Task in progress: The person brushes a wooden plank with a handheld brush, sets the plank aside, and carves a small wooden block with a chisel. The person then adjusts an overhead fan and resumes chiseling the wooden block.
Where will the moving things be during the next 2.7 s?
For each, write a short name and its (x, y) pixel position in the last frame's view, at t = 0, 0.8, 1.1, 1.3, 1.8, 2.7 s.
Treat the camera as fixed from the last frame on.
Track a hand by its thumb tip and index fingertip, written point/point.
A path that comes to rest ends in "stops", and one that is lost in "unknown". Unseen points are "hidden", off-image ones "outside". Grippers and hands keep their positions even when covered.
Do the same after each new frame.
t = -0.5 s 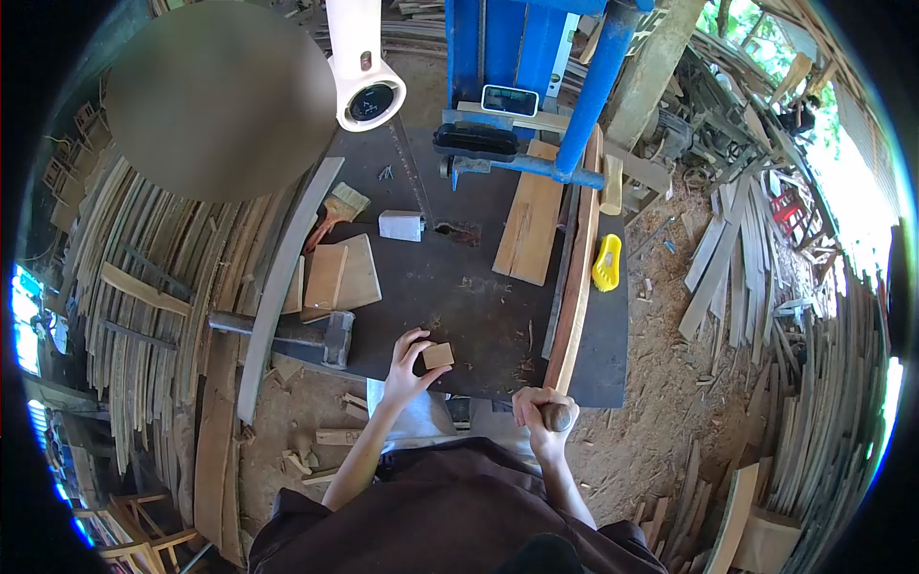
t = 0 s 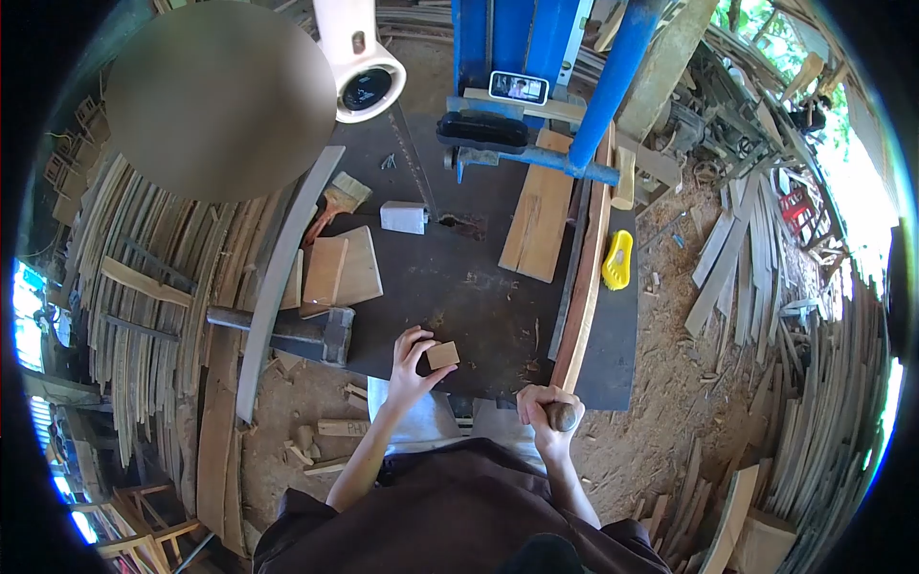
small wooden block: (442, 354) (491, 356) stops
wooden-handled chisel: (556, 412) (563, 377) (547, 363) (546, 350) (561, 344) (568, 339)
left hand: (452, 368)/(436, 346) (492, 370)/(485, 344) stops
right hand: (527, 405)/(530, 408) (563, 376)/(568, 386) (550, 373)/(557, 379) (565, 343)/(565, 355) (600, 333)/(595, 351) (605, 314)/(603, 321)

